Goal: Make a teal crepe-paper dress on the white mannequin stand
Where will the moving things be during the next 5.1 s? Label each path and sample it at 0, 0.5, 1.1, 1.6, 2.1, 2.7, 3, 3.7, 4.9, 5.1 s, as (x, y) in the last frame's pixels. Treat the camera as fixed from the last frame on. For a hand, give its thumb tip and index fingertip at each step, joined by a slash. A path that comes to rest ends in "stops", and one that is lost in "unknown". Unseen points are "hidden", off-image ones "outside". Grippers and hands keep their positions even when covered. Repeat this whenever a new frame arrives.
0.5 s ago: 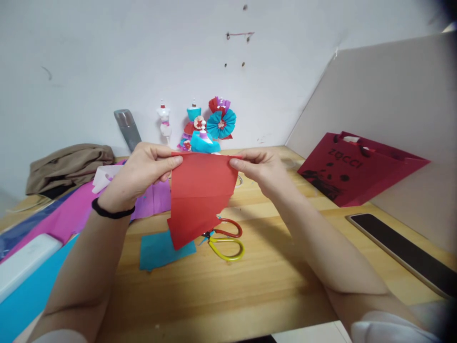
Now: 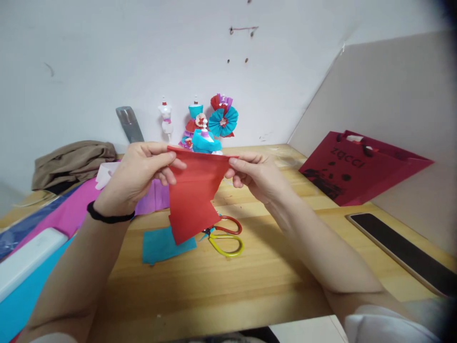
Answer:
red crepe paper piece: (195, 193) (191, 202) (192, 203) (192, 204) (193, 204) (193, 203) (193, 204) stops
left hand: (178, 157)/(181, 160) (181, 171)/(175, 172) (186, 179)/(177, 180) (185, 179)/(176, 182) (186, 179)/(177, 180) (184, 179)/(182, 172) (184, 179)/(181, 172) (184, 179)/(180, 172) (189, 181)/(183, 183) (190, 182)/(182, 183)
right hand: (224, 163)/(225, 161) (217, 169)/(225, 172) (219, 174)/(227, 176) (218, 176)/(227, 178) (217, 177)/(223, 173) (217, 177)/(219, 172) (217, 177)/(219, 173) (212, 185)/(214, 173) (212, 182)/(223, 182) (212, 182)/(223, 182)

